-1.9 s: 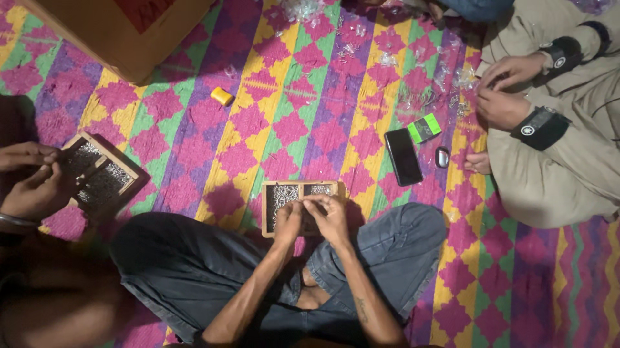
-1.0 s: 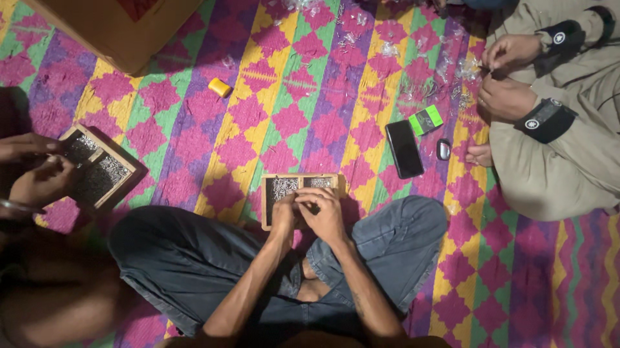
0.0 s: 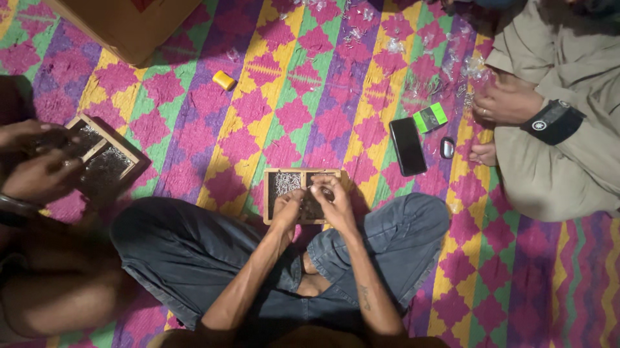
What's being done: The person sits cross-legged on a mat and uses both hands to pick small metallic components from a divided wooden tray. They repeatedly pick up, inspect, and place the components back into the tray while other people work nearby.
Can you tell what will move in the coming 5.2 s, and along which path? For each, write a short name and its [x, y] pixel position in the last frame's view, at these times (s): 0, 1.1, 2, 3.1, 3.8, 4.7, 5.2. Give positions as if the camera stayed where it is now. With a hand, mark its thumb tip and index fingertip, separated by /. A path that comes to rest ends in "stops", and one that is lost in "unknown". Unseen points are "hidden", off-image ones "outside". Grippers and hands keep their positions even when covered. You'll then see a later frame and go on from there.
small metal components: [307, 189] [292, 198] [309, 186] [295, 196] [302, 189] stops
left hand: [302, 191]/[308, 195] [283, 188]/[292, 192] [309, 188]/[314, 192] [286, 186]/[298, 195] [299, 187]/[310, 187] [306, 187]/[309, 193] [298, 189]/[310, 192]

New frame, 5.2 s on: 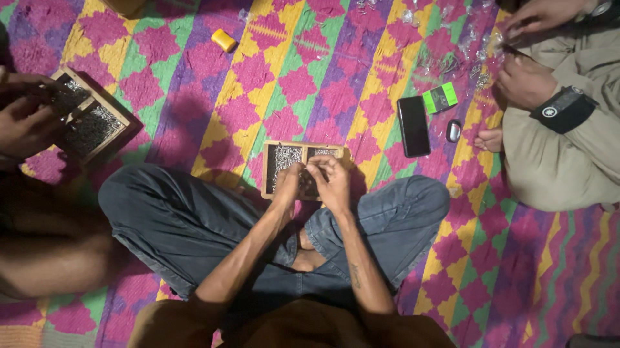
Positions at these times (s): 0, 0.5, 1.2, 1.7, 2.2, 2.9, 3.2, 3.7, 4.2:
left hand: [298, 167]/[309, 171] [289, 166]/[303, 166] [311, 167]/[314, 167] [306, 166]/[310, 172] [300, 168]/[309, 174] [295, 166]/[302, 171] [296, 166]/[304, 172] [295, 165]/[308, 169] [300, 168]/[313, 169]
right hand: [310, 168]/[312, 161] [299, 179]/[297, 172] [316, 161]/[315, 165] [312, 166]/[313, 162] [309, 170]/[311, 164] outside/[465, 343] outside [320, 184]/[313, 173] [305, 183]/[305, 175]

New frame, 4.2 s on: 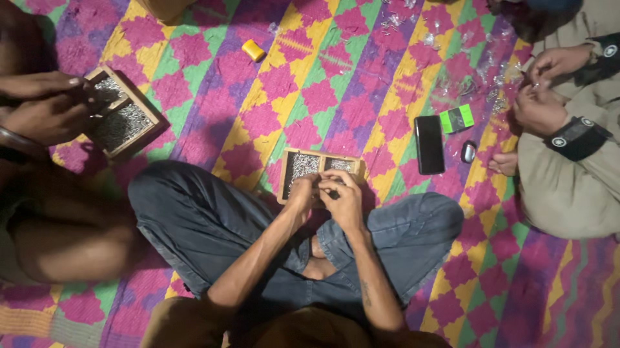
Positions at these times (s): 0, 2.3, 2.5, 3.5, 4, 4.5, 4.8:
left hand: [314, 175]/[326, 177] [323, 172]/[320, 184] [322, 173]/[320, 183] [323, 177]/[328, 183] [322, 180]/[326, 185] [298, 171]/[316, 177] [308, 172]/[320, 175]

